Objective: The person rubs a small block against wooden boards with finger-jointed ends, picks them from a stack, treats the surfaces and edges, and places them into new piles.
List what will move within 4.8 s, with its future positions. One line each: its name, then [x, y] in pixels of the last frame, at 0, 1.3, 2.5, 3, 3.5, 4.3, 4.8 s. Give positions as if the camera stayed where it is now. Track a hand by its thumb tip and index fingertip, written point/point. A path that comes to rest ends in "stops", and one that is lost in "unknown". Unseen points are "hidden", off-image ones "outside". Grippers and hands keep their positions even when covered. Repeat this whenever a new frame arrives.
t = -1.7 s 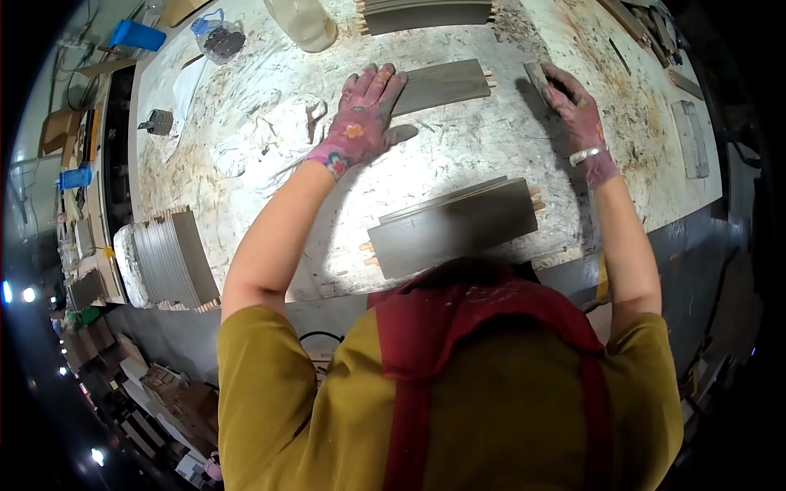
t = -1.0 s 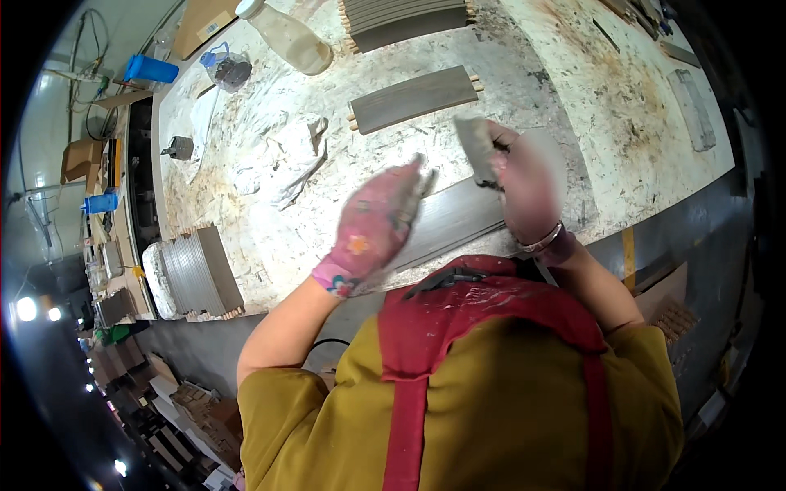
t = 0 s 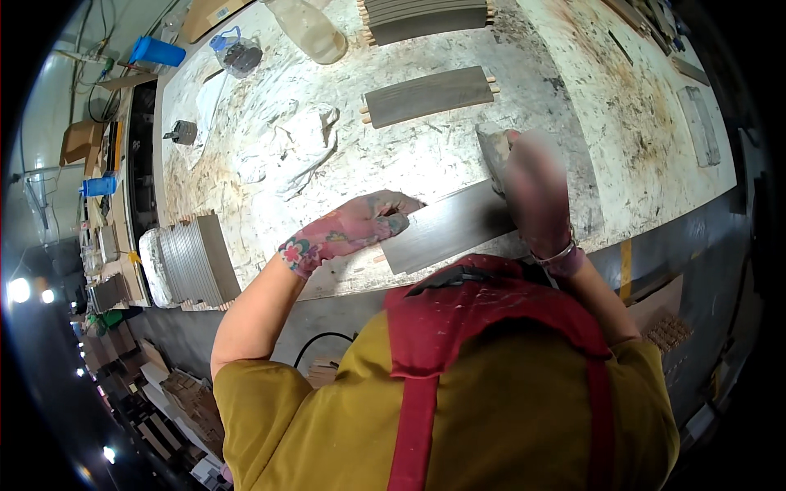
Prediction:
small gray sanding block: [494, 157] [459, 135] [456, 137] [456, 135] [467, 137] [584, 160] [513, 120]
crumpled white rag: [292, 149] [325, 200] [354, 215] stops
gray finger-jointed board: [429, 96] [429, 96] [429, 96] [429, 96] [431, 80] [458, 197] [462, 205]
left hand: [409, 230]/[423, 211] [334, 217]/[329, 191] [411, 224]/[405, 220] [415, 230]/[413, 219] [425, 104]/[420, 63] [455, 208]/[450, 162] [439, 253]/[446, 179]
right hand: [510, 173]/[504, 136] [466, 155]/[472, 113] [460, 160]/[471, 115] [466, 156]/[472, 112] [475, 159]/[483, 114] [603, 178]/[596, 133] [526, 137]/[518, 100]

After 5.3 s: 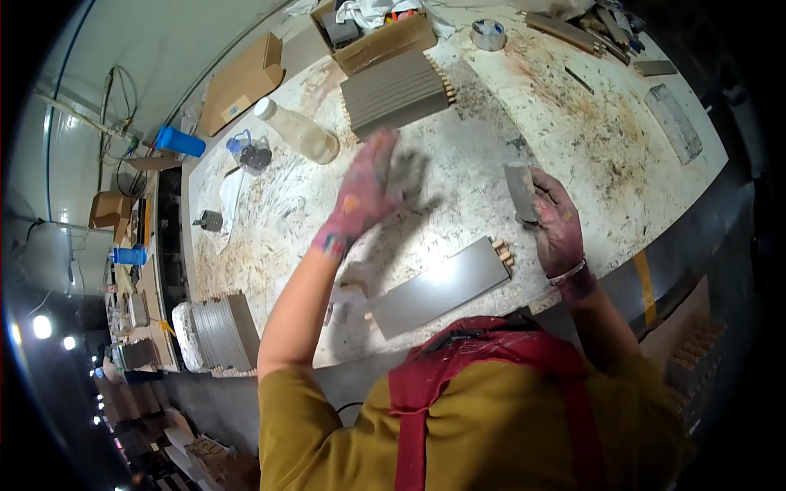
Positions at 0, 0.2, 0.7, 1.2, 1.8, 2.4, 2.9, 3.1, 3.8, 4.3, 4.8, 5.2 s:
small gray sanding block: [521, 194] [513, 192] [508, 157] [511, 173] [479, 128] [506, 179] [385, 166] [396, 167] [383, 191] [390, 148] [379, 204] [417, 113]
gray finger-jointed board: hidden hidden [419, 115] [422, 117] [435, 167] [435, 169] [418, 175] [417, 176] [423, 179] [418, 177] [421, 167] [426, 171]
gray finger-jointed board: hidden hidden [427, 140] [428, 198] stops
left hand: [402, 192]/[393, 137] [398, 141]/[379, 101] [420, 152]/[410, 114] [422, 139]/[412, 107] [445, 190]/[421, 151] [439, 191]/[422, 152] [438, 219]/[433, 189] [435, 223]/[430, 193] [468, 226]/[464, 190] [464, 219]/[458, 182] [465, 217]/[456, 187] [443, 204]/[433, 162]
right hand: [536, 201]/[527, 174] [527, 194]/[517, 177] [519, 155]/[514, 147] [523, 172]/[518, 162] [482, 135]/[487, 120] [507, 185]/[510, 166] [390, 179]/[386, 168] [404, 179]/[394, 168] [396, 196]/[379, 184] [400, 154]/[387, 143] [394, 208]/[380, 203] [426, 125]/[415, 109]

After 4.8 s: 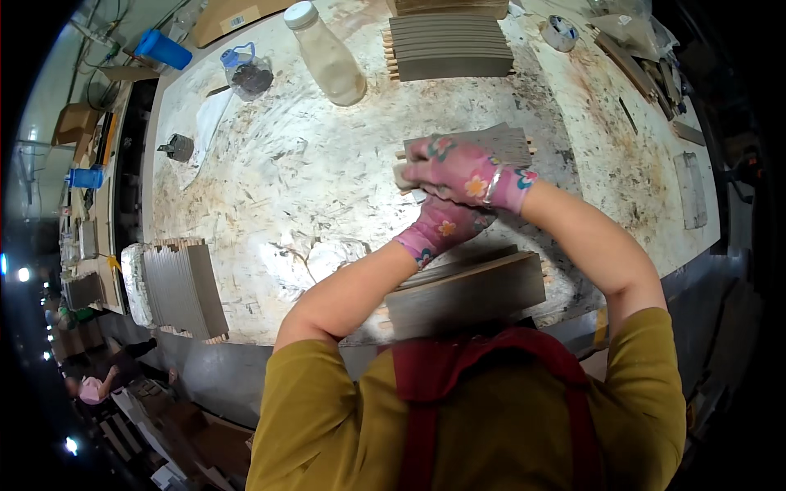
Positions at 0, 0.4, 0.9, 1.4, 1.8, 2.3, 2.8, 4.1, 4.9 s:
small gray sanding block: [407, 176] [485, 89] [560, 145] [543, 130] [505, 117] [509, 149] [426, 113] [604, 199] [556, 208]
gray finger-jointed board: [461, 146] [467, 154] [460, 138] [453, 146] [456, 150] [449, 158] [451, 164] [448, 164] [455, 274]
left hand: [494, 216]/[493, 180] [475, 195]/[482, 148] [448, 153]/[440, 146] [453, 145]/[446, 121] [471, 173]/[466, 127] [488, 214]/[492, 167] [493, 211]/[496, 174] [458, 189]/[488, 186] [454, 332]/[466, 259]
right hand: [423, 185]/[407, 174] [490, 106]/[483, 83] [567, 151]/[563, 135] [550, 134]/[547, 120] [506, 128]/[510, 109] [514, 162]/[507, 134] [435, 121]/[419, 103] [604, 212]/[612, 191] [565, 219]/[566, 190]

